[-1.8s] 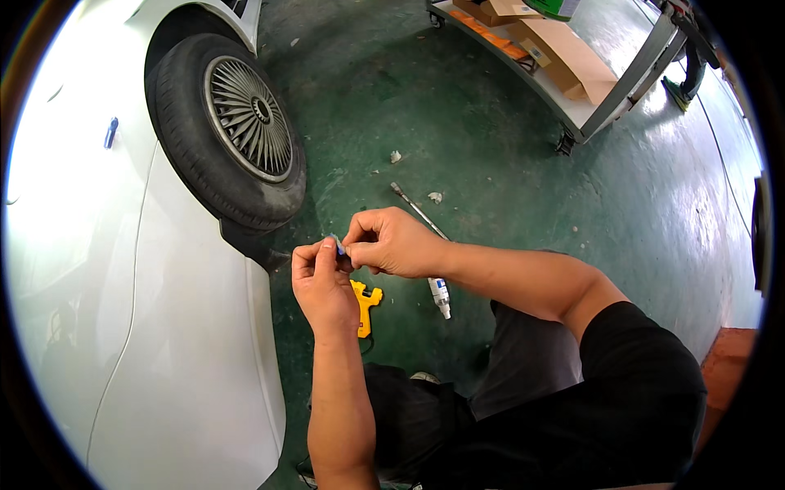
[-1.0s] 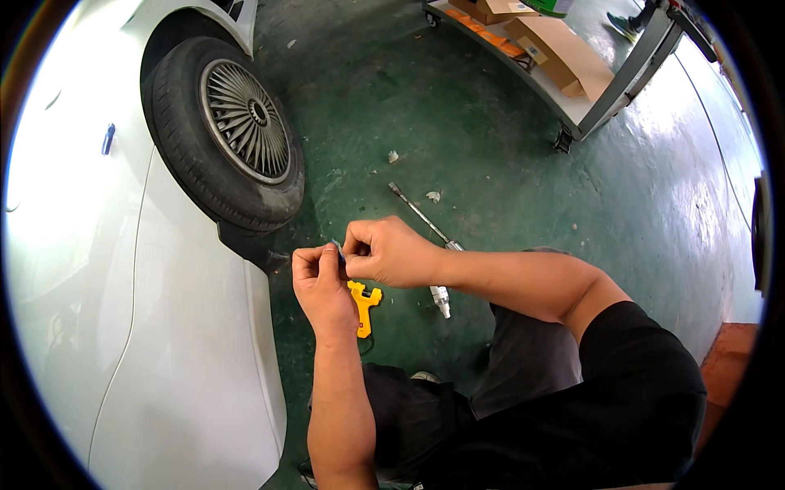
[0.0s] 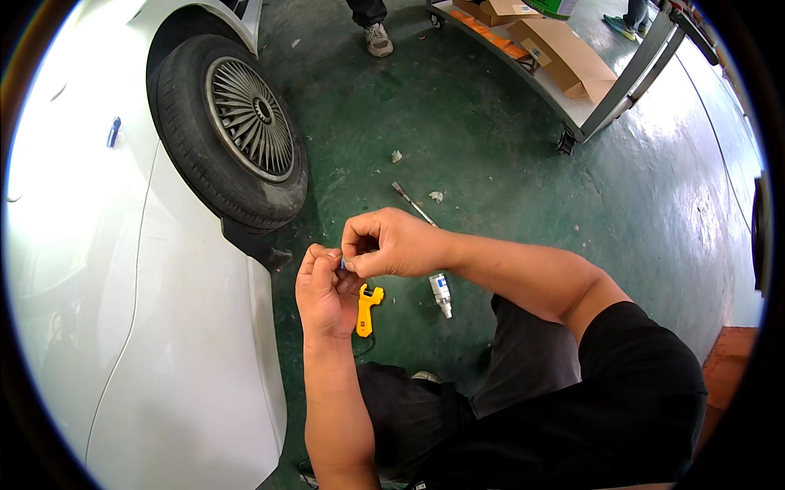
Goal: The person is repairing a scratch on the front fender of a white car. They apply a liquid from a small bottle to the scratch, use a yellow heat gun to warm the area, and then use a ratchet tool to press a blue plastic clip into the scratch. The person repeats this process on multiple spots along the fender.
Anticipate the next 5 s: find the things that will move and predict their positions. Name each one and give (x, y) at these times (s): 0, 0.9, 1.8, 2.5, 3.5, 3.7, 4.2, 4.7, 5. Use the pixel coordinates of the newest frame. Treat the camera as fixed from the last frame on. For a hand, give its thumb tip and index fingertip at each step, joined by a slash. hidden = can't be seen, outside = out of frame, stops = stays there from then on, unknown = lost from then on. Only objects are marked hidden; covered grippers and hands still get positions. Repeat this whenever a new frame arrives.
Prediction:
blue plastic pull tab: (342, 263) hidden (347, 286) (345, 284) (277, 243) (281, 241) (305, 242) (307, 245) (294, 254)
small spray bottle: (440, 294) (440, 294) (440, 294) (440, 294) (392, 273) (354, 252) (332, 256) (329, 257) (357, 241)
strip of dried glue: hidden hidden hidden (350, 272) (279, 234) (284, 232) (290, 237) (296, 242) (300, 246)
left hand: (331, 250)/(329, 265) (332, 245)/(334, 258) (339, 257)/(348, 258) (339, 255)/(352, 257) (267, 246)/(277, 246) (273, 249)/(282, 245) (294, 245)/(301, 239) (295, 251)/(301, 244) (286, 259)/(292, 252)
right hand: (353, 270)/(358, 262) (348, 276)/(355, 269) (362, 280)/(374, 284) (358, 272)/(369, 279) (401, 285)/(390, 271) (362, 273)/(347, 248) (328, 271)/(309, 229) (328, 267)/(311, 230) (360, 254)/(349, 232)

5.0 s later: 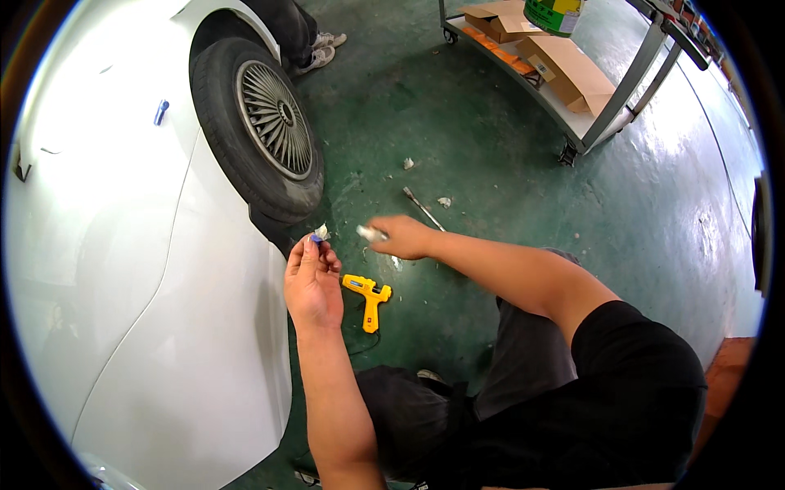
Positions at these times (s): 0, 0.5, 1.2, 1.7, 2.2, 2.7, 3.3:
blue plastic pull tab: (315, 239) (315, 247) hidden hidden (339, 252) (337, 247) (335, 246)
small spray bottle: (372, 234) (432, 276) stops
strip of dried glue: (321, 232) (320, 240) hidden hidden (346, 247) (348, 239) (350, 233)
left hand: (308, 242)/(313, 237) (306, 251)/(311, 245) (338, 243)/(350, 255) (328, 241)/(341, 256) (320, 242)/(340, 249) (321, 237)/(328, 255) (315, 237)/(326, 251)
right hand: (373, 248)/(364, 229) (358, 248)/(370, 249) (352, 259)/(365, 273) (353, 249)/(364, 264) (350, 240)/(358, 255) (356, 227)/(365, 242) (360, 217)/(368, 232)

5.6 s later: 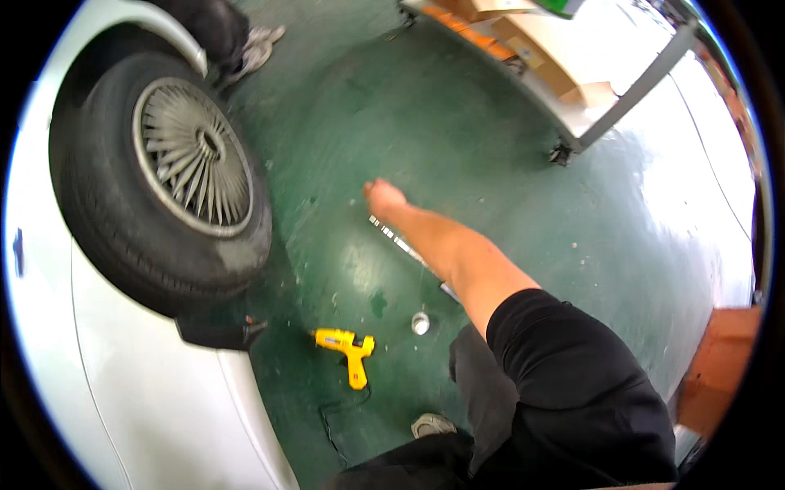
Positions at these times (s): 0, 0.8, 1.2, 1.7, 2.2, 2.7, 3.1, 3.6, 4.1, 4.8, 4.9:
blue plastic pull tab: hidden hidden hidden (384, 335) (375, 334) (378, 336) (372, 328) (369, 323) (373, 335) (344, 335) (330, 329)
right hand: (374, 203)/(370, 196) (594, 59)/(591, 52) (562, 215)/(555, 210) (423, 229)/(408, 217) (391, 330)/(380, 314) (391, 327)/(389, 318) (391, 329)/(384, 318) (385, 322)/(382, 312) (386, 330)/(388, 325) (390, 326)/(386, 322) (398, 307)/(394, 299)

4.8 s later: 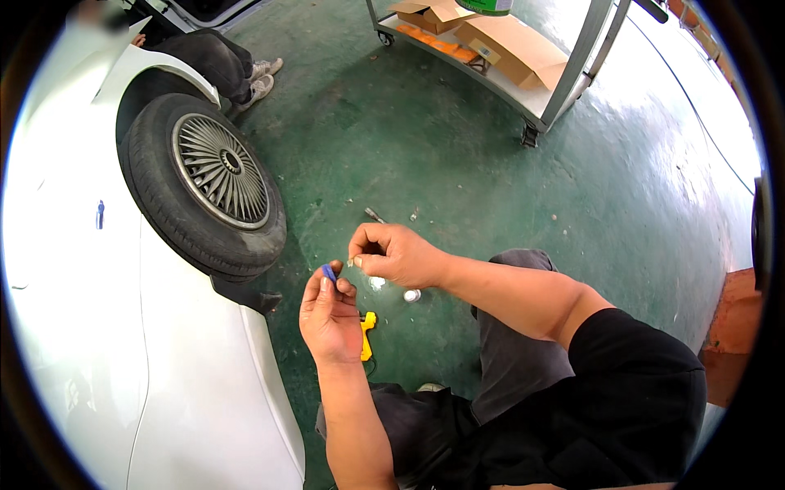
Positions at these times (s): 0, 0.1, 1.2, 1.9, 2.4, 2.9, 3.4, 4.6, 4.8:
blue plastic pull tab: (329, 273) (320, 272) hidden hidden (323, 277) (343, 268) (350, 272) hidden hidden
white paper tissue: hidden hidden (609, 336) (609, 336) (609, 336) (601, 331) (506, 202) (296, 325) (297, 309)
left hand: (323, 284)/(326, 268) (315, 285)/(316, 265) (348, 278)/(351, 261) (331, 293)/(331, 272) (320, 289)/(324, 282) (335, 279)/(343, 275) (340, 283)/(345, 268) (300, 325)/(288, 312) (302, 319)/(294, 309)
right hand: (358, 262)/(356, 260) (362, 246)/(361, 243) (330, 235)/(333, 229) (310, 233)/(301, 259) (380, 212)/(381, 186) (592, 338)/(603, 342) (494, 195)/(491, 182) (292, 313)/(287, 300) (292, 299)/(288, 290)

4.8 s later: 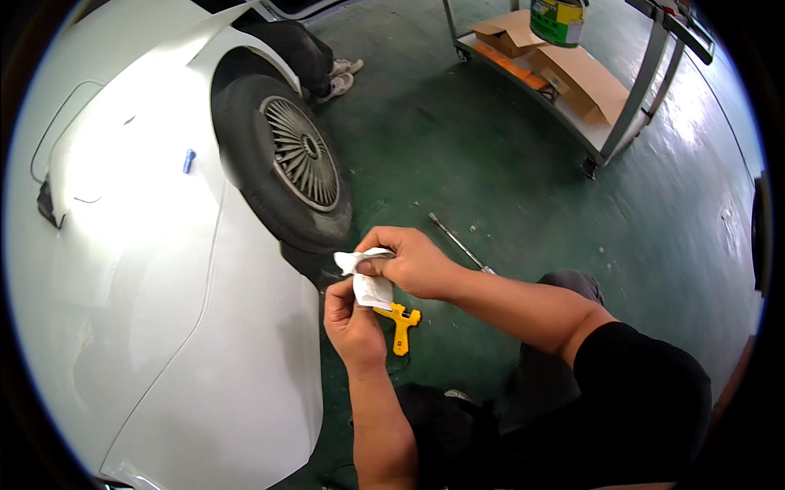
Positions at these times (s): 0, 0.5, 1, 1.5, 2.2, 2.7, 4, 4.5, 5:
white paper tissue: (368, 276) (363, 255) (350, 279) (349, 247) (356, 253) (350, 267) (369, 254) (382, 210) (359, 267)
left hand: (366, 290)/(360, 279) (357, 287)/(348, 270) (353, 282)/(343, 276) (355, 268)/(348, 263) (363, 274)/(346, 259) (338, 271)/(338, 263) (364, 272)/(358, 265) (338, 275)/(339, 261) (356, 273)/(357, 256)
right hand: (361, 270)/(358, 262) (364, 235)/(358, 229) (364, 276)/(350, 268) (360, 258)/(356, 250) (359, 258)/(355, 250) (360, 277)/(344, 260) (372, 261)/(376, 256) (383, 219)/(372, 191) (364, 276)/(353, 253)

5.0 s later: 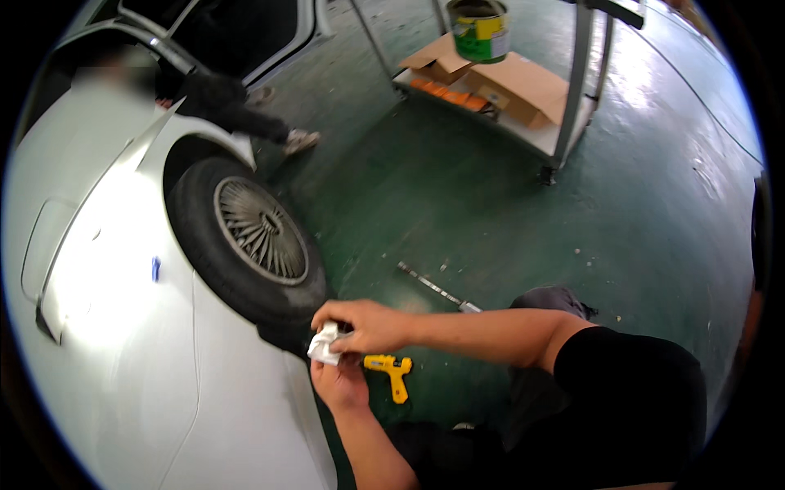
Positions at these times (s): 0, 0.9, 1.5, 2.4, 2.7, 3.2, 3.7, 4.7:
blue plastic pull tab: (319, 338) (322, 336) (356, 284) (377, 283) (376, 270) (323, 231) (286, 240) (287, 248)
yellow hot glue gun: (392, 371) (392, 371) (392, 371) (393, 368) (347, 347) (259, 305) (250, 323) (271, 319)
white paper tissue: (325, 344) (438, 241) stops
left hand: (330, 344)/(328, 328) (319, 340)/(323, 332) (326, 346)/(329, 344) (406, 385)/(387, 380) (365, 365)/(352, 354) (285, 342)/(269, 298) (272, 360)/(260, 318) (291, 349)/(277, 316)
right hand: (335, 348)/(321, 328) (349, 302)/(339, 288) (354, 281)/(356, 281) (375, 283)/(379, 280) (376, 268)/(377, 267) (331, 231)/(332, 220) (296, 242)/(295, 231) (295, 254)/(292, 245)

